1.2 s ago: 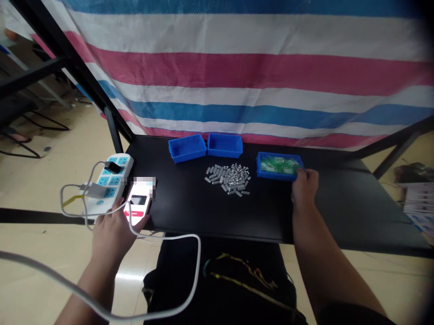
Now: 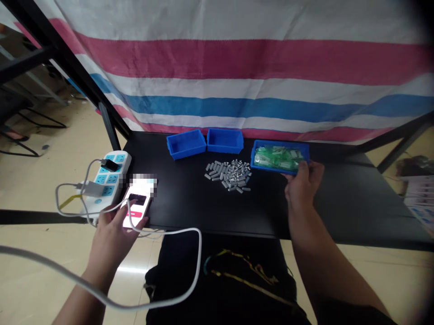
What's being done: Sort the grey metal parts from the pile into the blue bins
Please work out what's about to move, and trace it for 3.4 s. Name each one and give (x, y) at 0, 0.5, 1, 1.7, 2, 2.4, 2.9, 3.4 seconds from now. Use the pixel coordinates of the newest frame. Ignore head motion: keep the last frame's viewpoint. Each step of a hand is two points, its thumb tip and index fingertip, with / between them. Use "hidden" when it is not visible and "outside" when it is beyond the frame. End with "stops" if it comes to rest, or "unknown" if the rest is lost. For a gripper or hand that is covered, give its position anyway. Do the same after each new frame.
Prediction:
bunch of green plastic packets: hidden hidden (271, 158) (268, 163) (257, 175) (263, 170) (272, 185) (272, 185)
small green plastic packet: hidden hidden (233, 215) (233, 215) (232, 218) (250, 246) hidden hidden
left hand: (143, 217)/(133, 202) (143, 217)/(128, 199) (149, 216)/(135, 197) (157, 228)/(151, 231) (227, 249)/(238, 243) (245, 227)/(250, 209) (237, 212)/(243, 204) (214, 244)/(220, 246)

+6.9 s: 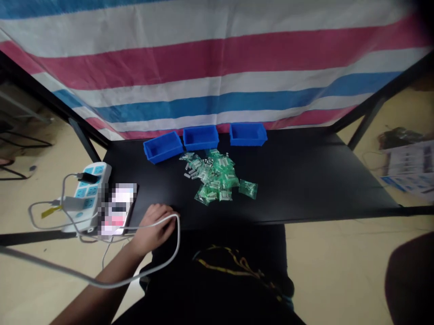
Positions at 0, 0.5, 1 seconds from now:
left hand: (172, 220)/(178, 216) (128, 217)/(117, 203) (129, 224)/(124, 211)

